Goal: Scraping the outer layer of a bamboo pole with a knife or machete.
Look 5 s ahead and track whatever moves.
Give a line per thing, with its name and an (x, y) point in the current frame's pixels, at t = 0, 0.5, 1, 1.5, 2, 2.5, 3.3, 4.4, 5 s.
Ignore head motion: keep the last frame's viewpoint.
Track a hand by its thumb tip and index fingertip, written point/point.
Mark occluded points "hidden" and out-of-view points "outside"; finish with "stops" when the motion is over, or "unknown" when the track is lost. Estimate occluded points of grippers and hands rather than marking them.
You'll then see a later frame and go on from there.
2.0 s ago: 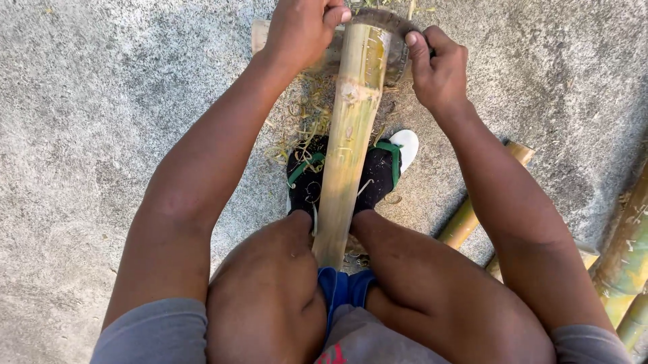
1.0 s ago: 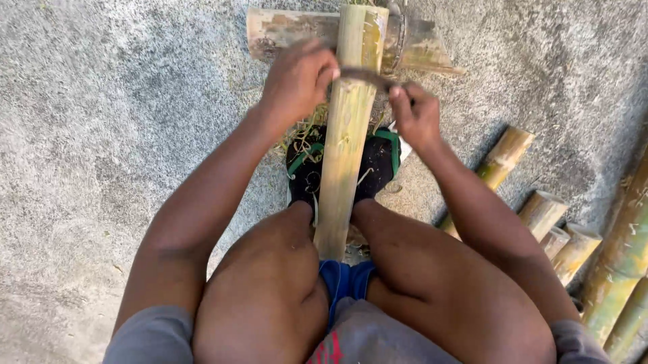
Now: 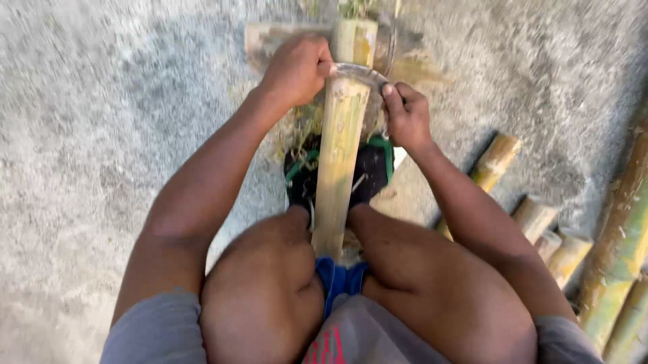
curved metal knife: (363, 74) (361, 78) (355, 75) (356, 68) (363, 74) (363, 77) (361, 86) (355, 90) (351, 76)
left hand: (323, 64)/(320, 70) (323, 73)/(318, 77) (323, 68)/(314, 71) (324, 62)/(313, 65) (330, 72)/(320, 76) (337, 69)/(324, 72) (325, 80)/(320, 85) (322, 86)/(311, 89) (317, 80)/(310, 85)
right hand: (385, 85)/(384, 106) (382, 94)/(379, 114) (381, 92)/(378, 109) (379, 84)/(379, 103) (383, 100)/(379, 114) (381, 95)/(376, 112) (380, 103)/(374, 122) (376, 99)/(375, 116) (375, 98)/(375, 119)

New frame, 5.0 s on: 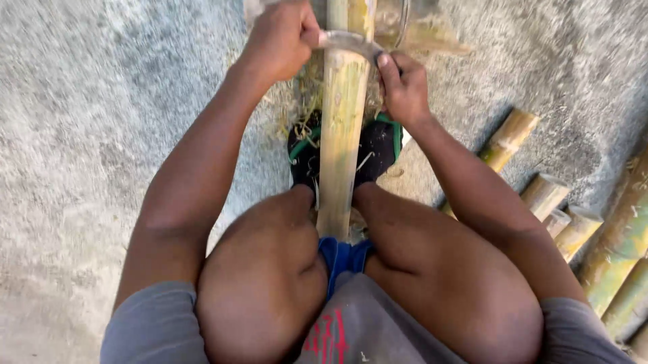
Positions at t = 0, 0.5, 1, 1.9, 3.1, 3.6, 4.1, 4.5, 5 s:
curved metal knife: (355, 42) (362, 46) (361, 77) (366, 41) (353, 24) (354, 92) (346, 27) (355, 82) (355, 58)
left hand: (318, 47)/(311, 53) (325, 43)/(314, 48) (327, 77)/(318, 82) (335, 39)/(326, 41) (322, 15)/(313, 17) (322, 91)/(318, 99) (311, 26)/(303, 24) (321, 85)/(319, 94) (322, 55)/(319, 61)
right hand: (382, 67)/(381, 91) (383, 59)/(383, 79) (386, 91)/(385, 105) (390, 53)/(387, 70) (374, 33)/(370, 56) (375, 97)/(374, 114) (368, 39)/(373, 57) (380, 88)/(379, 103) (378, 68)/(376, 82)

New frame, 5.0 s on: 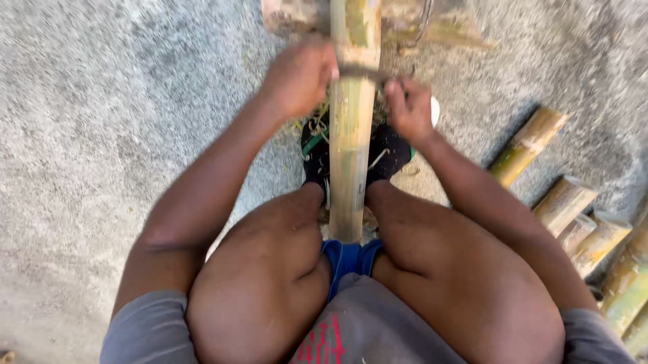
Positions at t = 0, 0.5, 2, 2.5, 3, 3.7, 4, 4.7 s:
curved metal knife: (364, 72) (363, 55) hidden hidden (368, 6) (361, 30) outside outside
left hand: (329, 70)/(326, 77) (321, 56)/(316, 58) unknown
right hand: (389, 82)/(387, 96) (392, 66)/(397, 86) outside outside (395, 15)/(403, 36) (390, 34)/(398, 54) outside (388, 4)/(392, 26)

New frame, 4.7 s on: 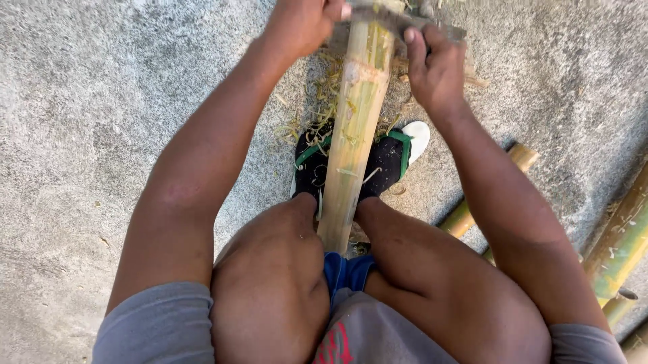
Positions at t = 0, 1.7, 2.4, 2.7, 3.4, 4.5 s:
curved metal knife: (384, 16) (371, 149) (396, 7) (397, 9) (362, 127) (397, 8)
left hand: (341, 4)/(331, 11) (336, 139)/(324, 144) unknown
right hand: (412, 30)/(409, 50) (396, 148)/(391, 165) (415, 14)/(418, 34) (414, 15)/(414, 32) (387, 137)/(390, 155) (420, 21)/(421, 42)

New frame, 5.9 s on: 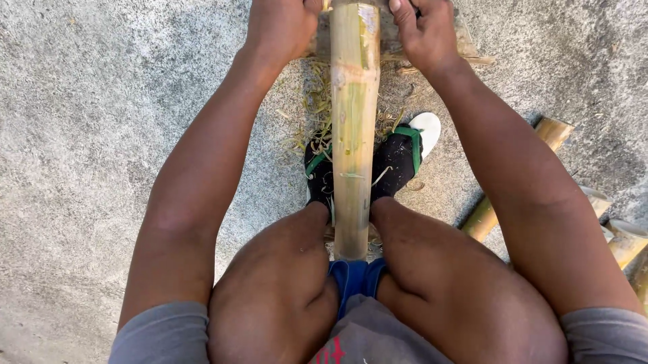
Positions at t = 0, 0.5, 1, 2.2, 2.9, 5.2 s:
curved metal knife: hidden (367, 75) (369, 107) (366, 71) (368, 9) (363, 18)
left hand: (308, 2)/(310, 10) (326, 78)/(318, 86) (325, 107)/(323, 110) (322, 73)/(314, 80) (322, 24)/(313, 29) (325, 11)/(318, 17)
right hand: outside/(397, 13) (393, 80)/(392, 89) (394, 110)/(397, 120) (392, 72)/(398, 82) (395, 17)/(402, 22) (393, 34)/(399, 50)

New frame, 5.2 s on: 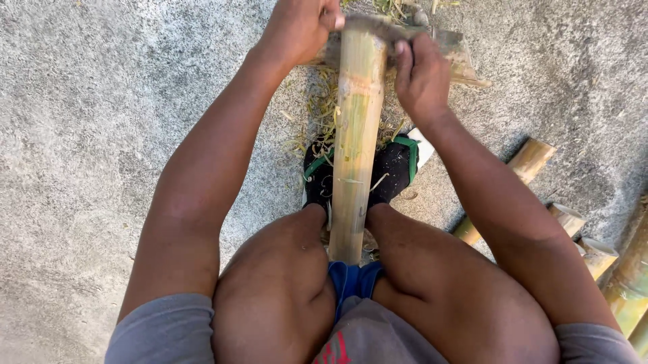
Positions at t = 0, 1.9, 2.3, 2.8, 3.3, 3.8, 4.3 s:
curved metal knife: (376, 26) (377, 21) (368, 117) (378, 41) (384, 44) (373, 128) (387, 73)
right hand: (403, 44)/(407, 60) (402, 46)/(406, 58) (392, 121)/(397, 130) (407, 51)/(411, 63) (414, 57)/(413, 71) (398, 136)/(403, 142) (412, 82)/(406, 90)

